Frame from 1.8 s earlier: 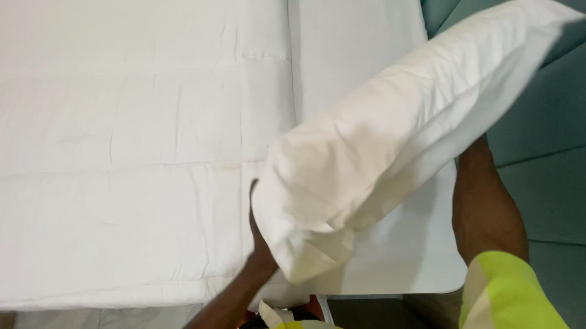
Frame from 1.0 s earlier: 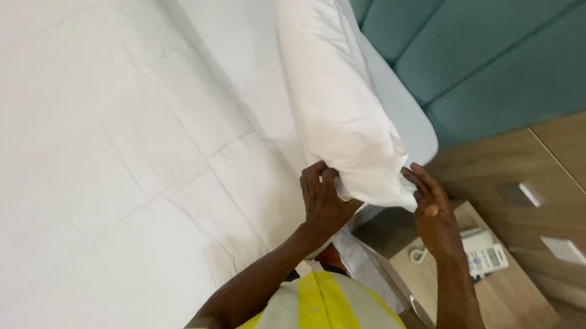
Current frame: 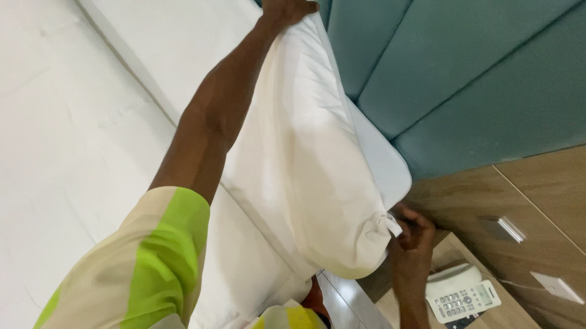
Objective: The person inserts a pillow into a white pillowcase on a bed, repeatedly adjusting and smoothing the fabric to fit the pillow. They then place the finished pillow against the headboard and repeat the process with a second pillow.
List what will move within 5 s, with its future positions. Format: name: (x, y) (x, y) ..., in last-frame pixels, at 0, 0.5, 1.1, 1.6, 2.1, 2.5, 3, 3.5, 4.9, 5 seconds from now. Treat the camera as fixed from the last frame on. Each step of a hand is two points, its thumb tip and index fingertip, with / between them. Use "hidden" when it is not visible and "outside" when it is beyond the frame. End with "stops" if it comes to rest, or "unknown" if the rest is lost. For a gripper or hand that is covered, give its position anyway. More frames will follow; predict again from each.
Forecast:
white pillow in pillowcase: (316, 151) (346, 173) (379, 161) (369, 147) (348, 131) (331, 112) (274, 96) (175, 8) outside outside
right hand: (392, 238)/(403, 226) (375, 293)/(387, 267) (471, 259)/(476, 238) (437, 228)/(460, 207) (413, 198)/(439, 169) (374, 185)/(385, 161) (290, 150)/(298, 139) (142, 6)/outside outside (173, 36)/(196, 17)

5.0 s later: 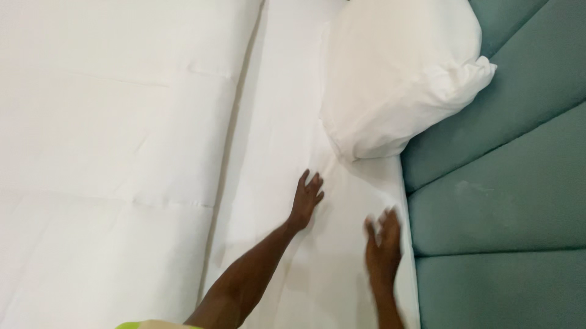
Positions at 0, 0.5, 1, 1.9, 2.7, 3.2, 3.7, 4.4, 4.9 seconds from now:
left hand: (315, 181)/(309, 172) (308, 327)/(299, 302) outside outside outside outside unknown
right hand: (367, 224)/(396, 213) outside outside outside outside outside unknown

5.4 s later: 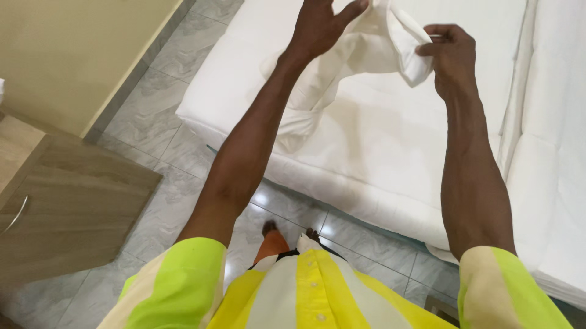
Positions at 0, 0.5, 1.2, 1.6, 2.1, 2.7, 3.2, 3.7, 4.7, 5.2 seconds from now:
white pillowcase: (343, 59) (364, 102) (396, 91) (432, 103) (442, 99) (441, 106) (441, 62) (430, 63) (449, 61) outside
right hand: (422, 52)/(430, 31) (369, 148)/(371, 147) (463, 102)/(466, 94) (492, 120)/(498, 122) (490, 128)/(495, 131) (506, 128)/(507, 134) (530, 89)/(533, 84) (556, 71)/(556, 68) (569, 62)/(557, 53) outside

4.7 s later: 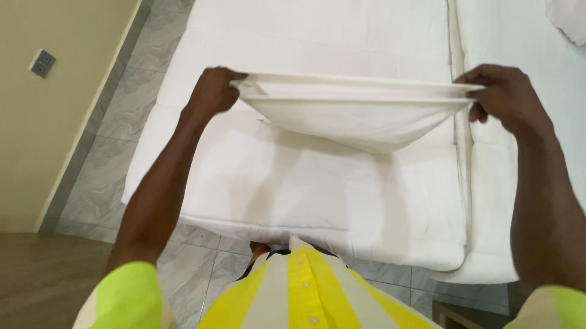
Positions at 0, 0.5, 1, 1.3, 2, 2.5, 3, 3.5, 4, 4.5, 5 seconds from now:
white pillowcase: (357, 111) (339, 45) (332, 104) (328, 119) hidden hidden hidden hidden (385, 178) stops
bare cream pillow: hidden hidden hidden hidden outside outside hidden outside (94, 295) (269, 268) (305, 160)
left hand: (227, 89)/(242, 75) (217, 18)/(221, 28) (255, 176)/(253, 162) (240, 195)/(240, 183) outside outside outside outside outside (197, 219)/(218, 211) (239, 144)/(247, 141)
right hand: (476, 89)/(464, 81) (530, 47)/(525, 19) (393, 187)/(397, 188) (373, 206)/(387, 196) (156, 253)/(150, 245) outside outside outside (272, 316)/(265, 296) (353, 327)/(343, 312) (351, 229)/(344, 219)

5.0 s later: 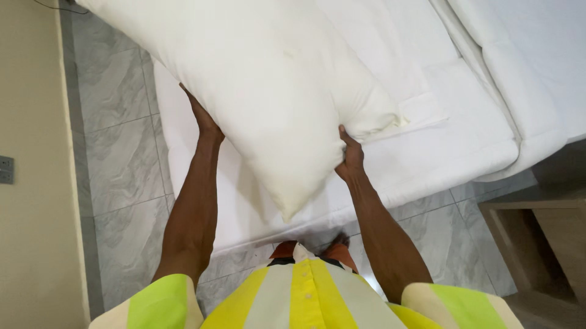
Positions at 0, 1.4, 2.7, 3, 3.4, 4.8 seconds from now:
white pillowcase: (389, 59) (328, 128) (377, 149) (338, 169) (329, 196) (297, 88)
bare cream pillow: (266, 73) (290, 53) (290, 53) (319, 66) (318, 80) (153, 47)
left hand: (195, 86)/(206, 85) (259, 134)/(261, 135) (156, 182)/(154, 171) (250, 141)/(225, 108) (279, 167)/(269, 162) outside
right hand: (342, 127)/(334, 123) (399, 104)/(403, 104) unknown

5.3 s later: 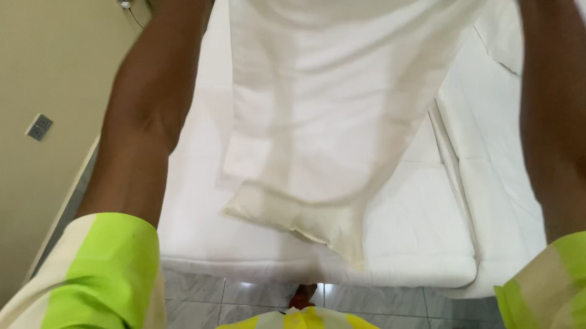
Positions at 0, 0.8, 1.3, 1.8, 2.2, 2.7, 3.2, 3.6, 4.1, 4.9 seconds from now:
white pillowcase: (330, 87) (342, 89) (344, 100) (339, 77) (319, 88) (319, 115) (324, 122) (321, 128) (315, 98) (314, 106)
bare cream pillow: (302, 218) (302, 218) (302, 218) (302, 218) (302, 218) (259, 172) (275, 181) (287, 198) (291, 176) (299, 202)
left hand: (240, 15)/(227, 3) (252, 109)/(256, 101) (249, 103)/(253, 93) (217, 42)/(218, 32) (250, 118)/(250, 117) (259, 141)/(264, 141) (255, 156)/(261, 155) (241, 176)/(249, 171) (257, 140)/(251, 132) (258, 145)/(260, 140)

